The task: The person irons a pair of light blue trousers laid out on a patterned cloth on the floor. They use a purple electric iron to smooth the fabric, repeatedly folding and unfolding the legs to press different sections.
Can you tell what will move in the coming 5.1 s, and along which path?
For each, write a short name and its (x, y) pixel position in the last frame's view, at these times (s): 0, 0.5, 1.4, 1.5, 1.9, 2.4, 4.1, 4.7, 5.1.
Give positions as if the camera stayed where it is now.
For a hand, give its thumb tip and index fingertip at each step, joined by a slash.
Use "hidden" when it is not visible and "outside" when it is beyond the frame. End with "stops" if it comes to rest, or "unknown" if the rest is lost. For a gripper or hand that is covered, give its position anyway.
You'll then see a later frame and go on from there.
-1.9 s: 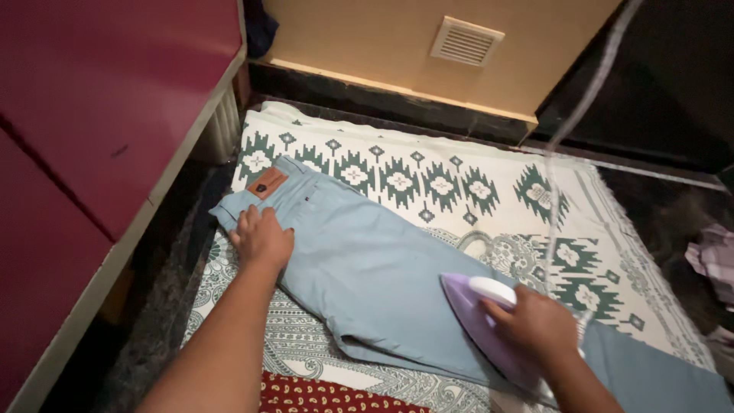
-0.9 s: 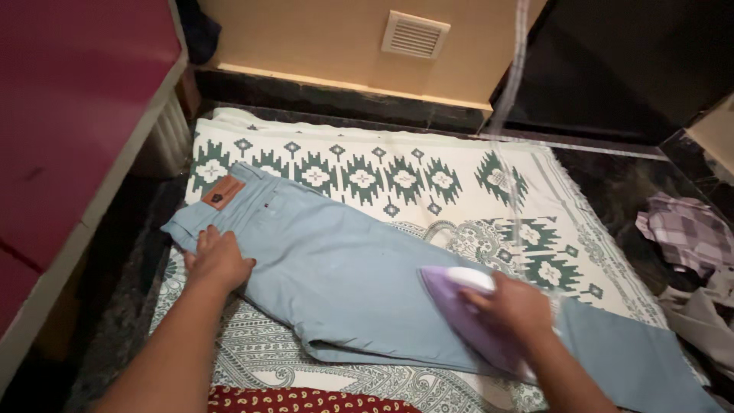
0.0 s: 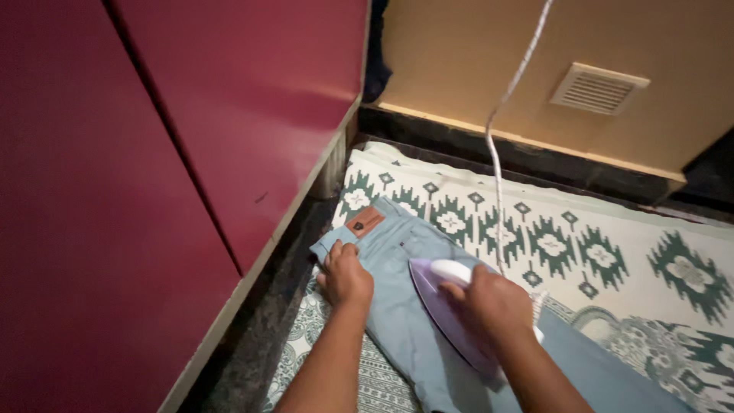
purple and white electric iron: (461, 310) (443, 327) (380, 364) (315, 326) (293, 332) (335, 370) stops
light blue trousers: (556, 361) (556, 361) (556, 361) (556, 361) (556, 361) (556, 361) outside (716, 333) outside
left hand: (354, 269)/(357, 251) (342, 264)/(318, 259) (398, 211)/(401, 209) (399, 220)/(399, 221) (424, 243)/(427, 242) outside (415, 248)/(414, 245) (421, 161)/(424, 154) (368, 280)/(364, 275)
right hand: (441, 287)/(476, 286) (434, 313)/(466, 302) (368, 352)/(394, 332) (333, 340)/(348, 331) (298, 360)/(300, 364) outside outside outside outside

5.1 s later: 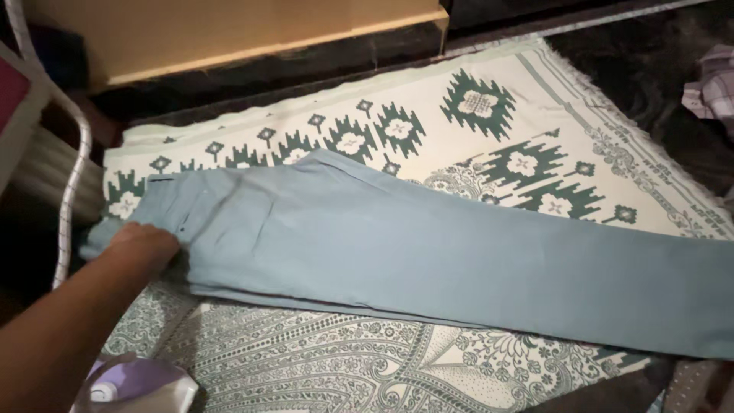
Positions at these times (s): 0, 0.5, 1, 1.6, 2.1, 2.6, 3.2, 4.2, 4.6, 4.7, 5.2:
purple and white electric iron: (140, 388) (140, 388) (140, 388) (114, 403) (250, 343) (414, 257) (401, 222) (395, 246) (395, 214) (392, 217) (397, 289)
light blue trousers: (459, 262) (99, 333) stops
left hand: (166, 267)/(165, 264) (206, 259)/(201, 253) outside outside outside outside (25, 251)/(32, 258) (73, 260)/(83, 263) (81, 257)/(90, 260) (81, 257)/(90, 260) (93, 255)/(101, 258)
right hand: (656, 295)/(654, 272) (665, 316)/(660, 292) (389, 359)/(390, 340) (40, 410)/(35, 393) (195, 341)/(211, 324) (374, 248)/(411, 236) (350, 201)/(399, 204) (341, 237)/(390, 226) (341, 192)/(392, 191) (341, 198)/(392, 197) (342, 281)/(395, 273)

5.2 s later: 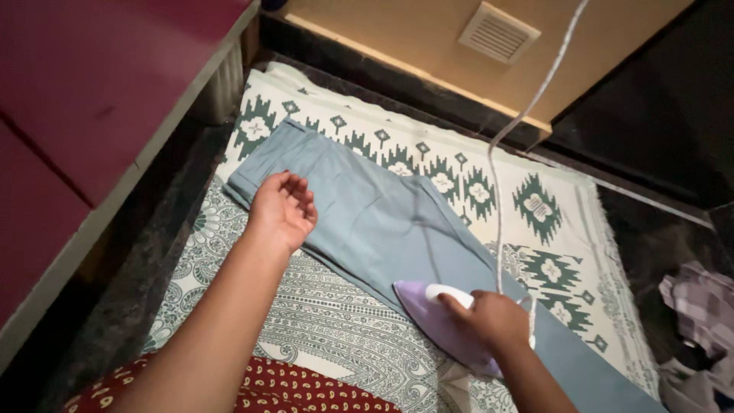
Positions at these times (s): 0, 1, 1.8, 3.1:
purple and white electric iron: (450, 324) (464, 300) (494, 320) (529, 370)
left hand: (288, 175)/(292, 180) (293, 173)/(297, 180) (513, 341)/(493, 282) (518, 358)/(550, 327)
right hand: (443, 299)/(473, 313) (484, 301)/(497, 279) (539, 388)/(542, 385) (575, 408)/(577, 409)

